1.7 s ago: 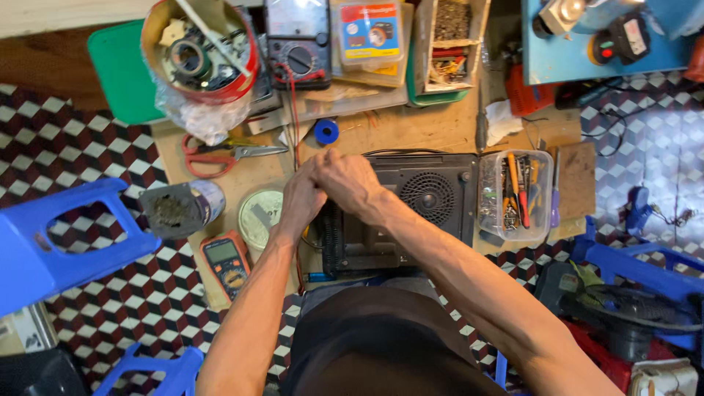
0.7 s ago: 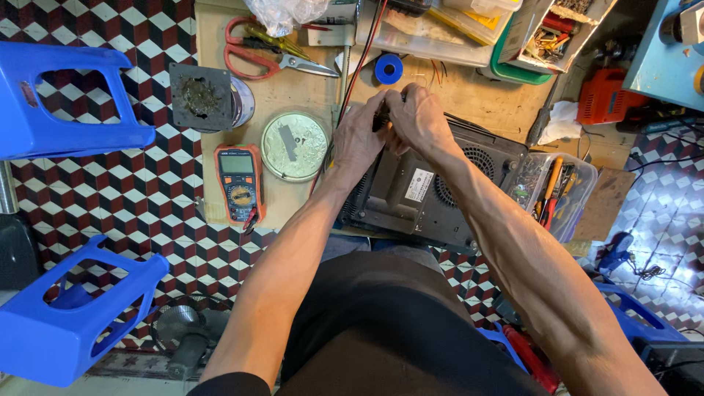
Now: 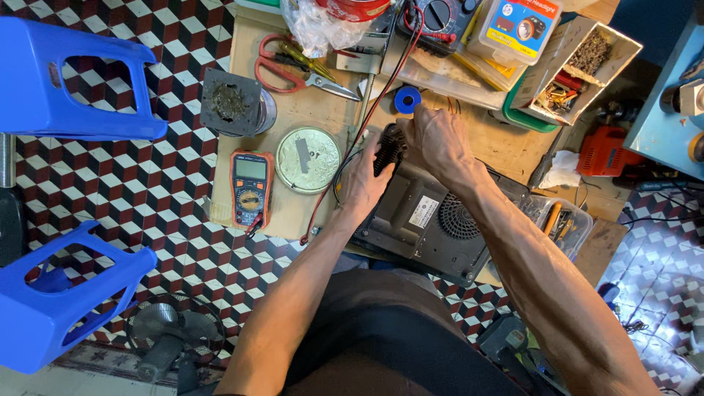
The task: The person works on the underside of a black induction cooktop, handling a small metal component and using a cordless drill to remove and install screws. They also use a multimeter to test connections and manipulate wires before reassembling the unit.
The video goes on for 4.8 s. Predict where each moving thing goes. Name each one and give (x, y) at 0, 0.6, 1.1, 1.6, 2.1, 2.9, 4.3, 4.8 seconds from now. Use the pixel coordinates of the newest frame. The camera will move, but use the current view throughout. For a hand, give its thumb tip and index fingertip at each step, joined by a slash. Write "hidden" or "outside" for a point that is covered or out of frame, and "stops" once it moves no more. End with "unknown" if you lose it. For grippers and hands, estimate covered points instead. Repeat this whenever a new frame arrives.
black induction cooktop: (438, 215) (438, 215) (438, 215) (438, 215) (438, 215) (438, 215) (446, 220) (455, 263)
folding hex key set: (388, 148) (395, 164) (426, 211) (460, 263) (518, 277) (535, 249) stops
left hand: (396, 164)/(377, 126) (408, 178)/(399, 143) (418, 171)/(415, 143) (464, 256)/(474, 245) (520, 276)/(514, 267) (374, 272)/(355, 261) (380, 262)/(380, 256) (375, 299)/(371, 295)
right hand: (406, 123)/(420, 121) (407, 142)/(413, 131) (402, 111)/(402, 108) (519, 270)/(498, 278) (570, 305)/(550, 295) (553, 272)/(560, 268) (509, 272)/(513, 266) (561, 314)/(538, 311)

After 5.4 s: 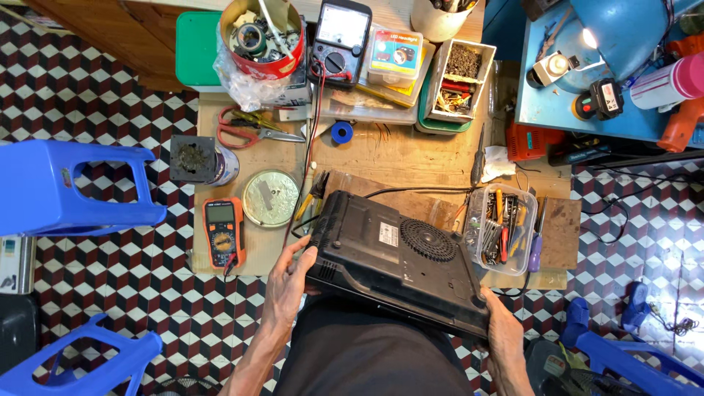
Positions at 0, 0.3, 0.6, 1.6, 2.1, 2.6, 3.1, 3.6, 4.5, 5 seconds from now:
black induction cooktop: (396, 262) (414, 243) (428, 232) (465, 202) (398, 215) (382, 236) (382, 225) (385, 228) (411, 260) (386, 237)
left hand: (307, 251)/(309, 239) (301, 229)/(313, 206) (326, 211)/(311, 181) (341, 214)/(363, 191) (313, 173)/(327, 181) (308, 197)/(319, 213) (321, 201)/(316, 204) (304, 195)/(318, 206) (325, 110)/(314, 121) (319, 173)/(301, 161)
right hand: (488, 291)/(473, 300) (519, 281)/(497, 275) (490, 281)/(501, 255) (552, 190)/(544, 191) (479, 219)/(467, 230) (459, 218)/(451, 234) (452, 197)/(448, 205) (459, 208)/(444, 222) (488, 269)/(476, 260) (450, 228)/(440, 228)

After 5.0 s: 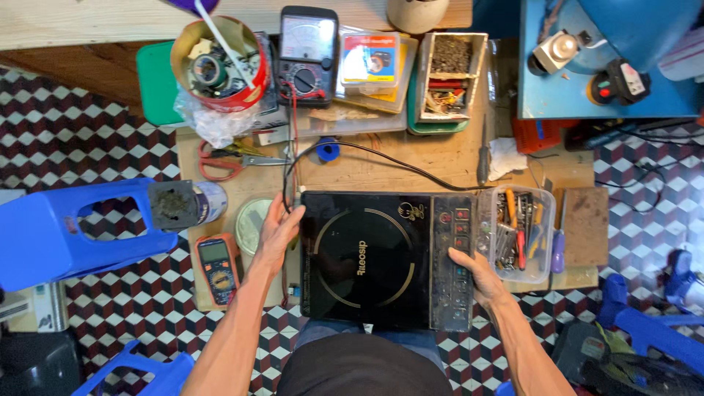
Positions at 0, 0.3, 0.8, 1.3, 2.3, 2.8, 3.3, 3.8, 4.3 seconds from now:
black induction cooktop: (387, 260) (384, 252) (391, 249) (387, 250) (395, 214) (390, 217) stops
square gray metal plate: (173, 205) (173, 205) (173, 205) (173, 205) (173, 205) (172, 207) (202, 216) (374, 222) (374, 222)
left hand: (300, 210)/(283, 194) (318, 251)/(296, 238) (313, 259)/(296, 257) (322, 256)/(316, 258) (314, 236)/(295, 236) (174, 234)/(96, 243) (200, 254)/(153, 239) (363, 260)/(342, 216) (317, 261)/(308, 263)
right hand: (453, 252)/(443, 250) (454, 245)/(454, 240) (451, 251)/(449, 255) (450, 243)/(443, 251) (393, 261)/(413, 227) (351, 276)/(358, 241) (403, 297)/(419, 273) (444, 320)/(460, 301) (464, 307)/(479, 290)

